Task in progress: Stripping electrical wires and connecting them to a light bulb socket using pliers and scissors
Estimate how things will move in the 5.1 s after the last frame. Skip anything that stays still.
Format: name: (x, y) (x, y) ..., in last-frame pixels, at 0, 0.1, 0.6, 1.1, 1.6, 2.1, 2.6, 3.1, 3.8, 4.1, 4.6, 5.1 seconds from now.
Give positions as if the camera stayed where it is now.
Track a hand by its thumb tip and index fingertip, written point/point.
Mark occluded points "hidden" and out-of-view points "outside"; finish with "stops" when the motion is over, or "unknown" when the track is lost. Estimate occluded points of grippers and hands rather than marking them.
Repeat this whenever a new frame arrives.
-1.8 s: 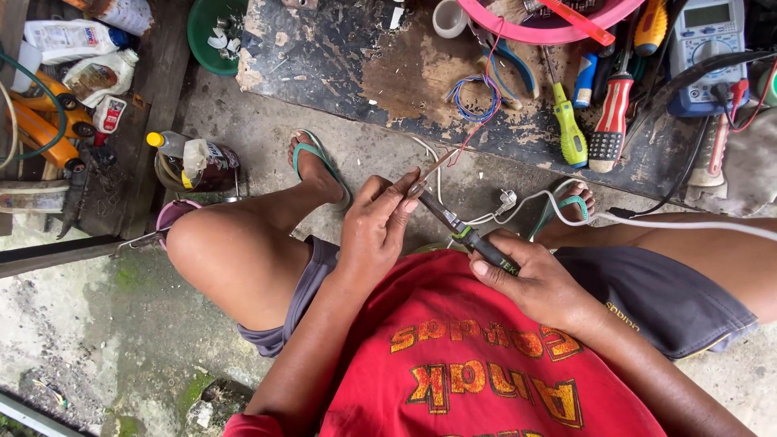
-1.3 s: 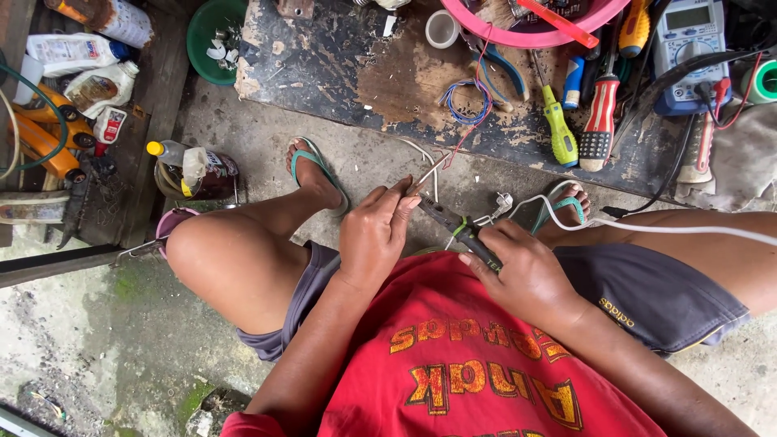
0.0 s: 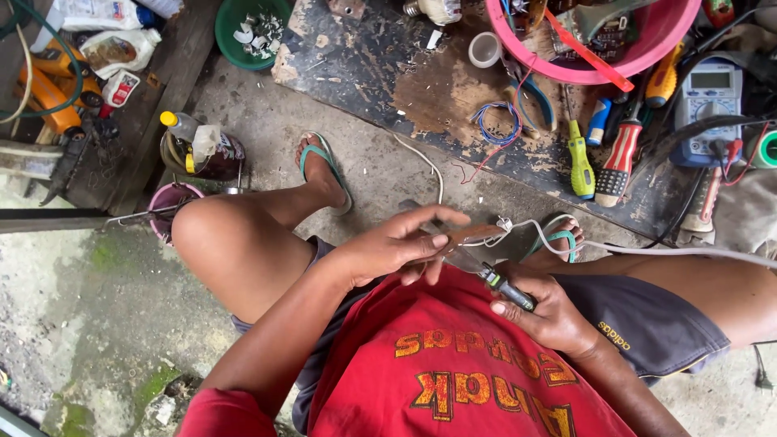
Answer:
green and black pliers: (495, 280) (494, 282) (498, 288) (489, 276) (489, 274) (499, 272) (531, 274) (548, 274) (551, 275) (546, 278) (557, 273) (575, 248)
rusty metal scissors: (452, 240) (454, 243) (457, 247) (435, 245) (422, 238) (425, 234) (467, 225) (491, 218) (490, 212) (495, 219) (512, 216) (503, 222)
cutters with worn blue handles: (526, 95) (526, 95) (526, 95) (526, 95) (526, 95) (526, 95) (526, 95) (526, 95) (526, 95) (525, 90) (521, 111) (501, 107)
left hand: (446, 241)/(466, 226) (444, 245)/(462, 242) (444, 253)/(454, 252) (433, 241)/(449, 234) (435, 241)/(453, 230) (455, 232)/(466, 217) (507, 165)/(513, 155) (542, 111)/(507, 129) (524, 77)/(506, 73) (542, 107)/(506, 118) (515, 106)/(511, 105) (504, 110)/(503, 104)
right hand: (492, 306)/(503, 310) (491, 308)/(497, 309) (488, 303)/(502, 295) (484, 292)/(496, 291) (488, 290)/(507, 288) (494, 293)/(508, 291) (521, 298)/(528, 284) (536, 294)/(542, 296) (536, 294)/(545, 295) (533, 301)/(550, 310) (540, 298)/(539, 300) (550, 271)/(553, 269)

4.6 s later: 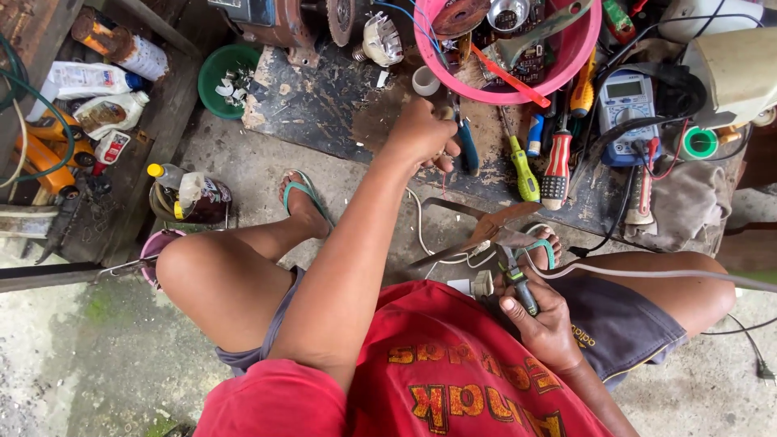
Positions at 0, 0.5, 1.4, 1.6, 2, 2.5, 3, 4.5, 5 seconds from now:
green and black pliers: (515, 274) (533, 250) (481, 252) (412, 256) (398, 248) (380, 235) (387, 230) (322, 226) (323, 137)
rusty metal scissors: (483, 228) (476, 235) (464, 246) (464, 246) (464, 246) (464, 246) (475, 245) hidden (328, 68)
cutters with worn blue handles: (461, 131) (450, 130) (360, 222) (373, 232) (363, 224) (352, 218) (357, 210) (288, 202) (299, 87)
left hand: (452, 128)/(451, 127) (451, 132)/(451, 127) (378, 242)/(371, 246) (394, 247)/(386, 253) (388, 242)/(374, 240) (377, 234)/(366, 232) (379, 227)/(370, 226) (316, 213)/(309, 216) (327, 104)/(318, 95)
right hand: (501, 299)/(502, 303) (513, 274)/(517, 273) (478, 281)/(483, 274) (417, 292)/(425, 270) (441, 278)/(428, 270) (499, 260)/(506, 262) (506, 249)/(518, 253) unknown

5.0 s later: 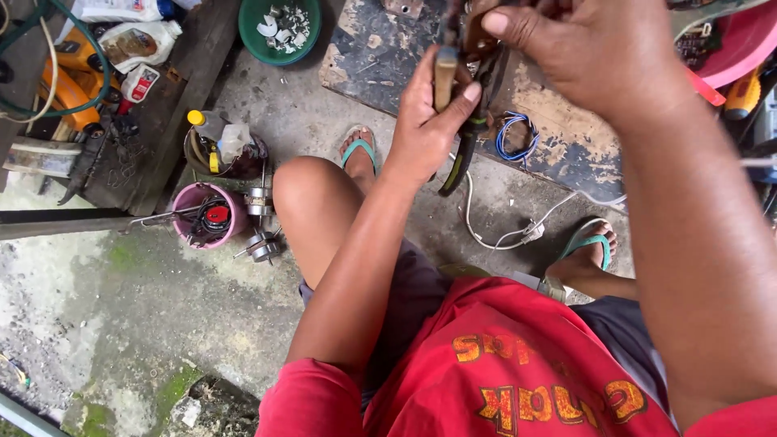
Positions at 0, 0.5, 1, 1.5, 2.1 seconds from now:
green and black pliers: (470, 127) (493, 109) (525, 130) (547, 121) (585, 119)
rusty metal scissors: (481, 36) (465, 25) (471, 26) (469, 38) (475, 130)
cutters with worn blue handles: (446, 58) (438, 52) (431, 53) (421, 48) (448, 147)
left hand: (478, 86)/(467, 72) (481, 68)/(466, 72) (470, 78)/(461, 79) (466, 69)/(451, 55) (485, 162)/(478, 154)
right hand: (486, 16)/(508, 13) (474, 144)/(474, 149) (504, 176)/(517, 170) (538, 154)/(566, 136) (492, 206)/(496, 200)

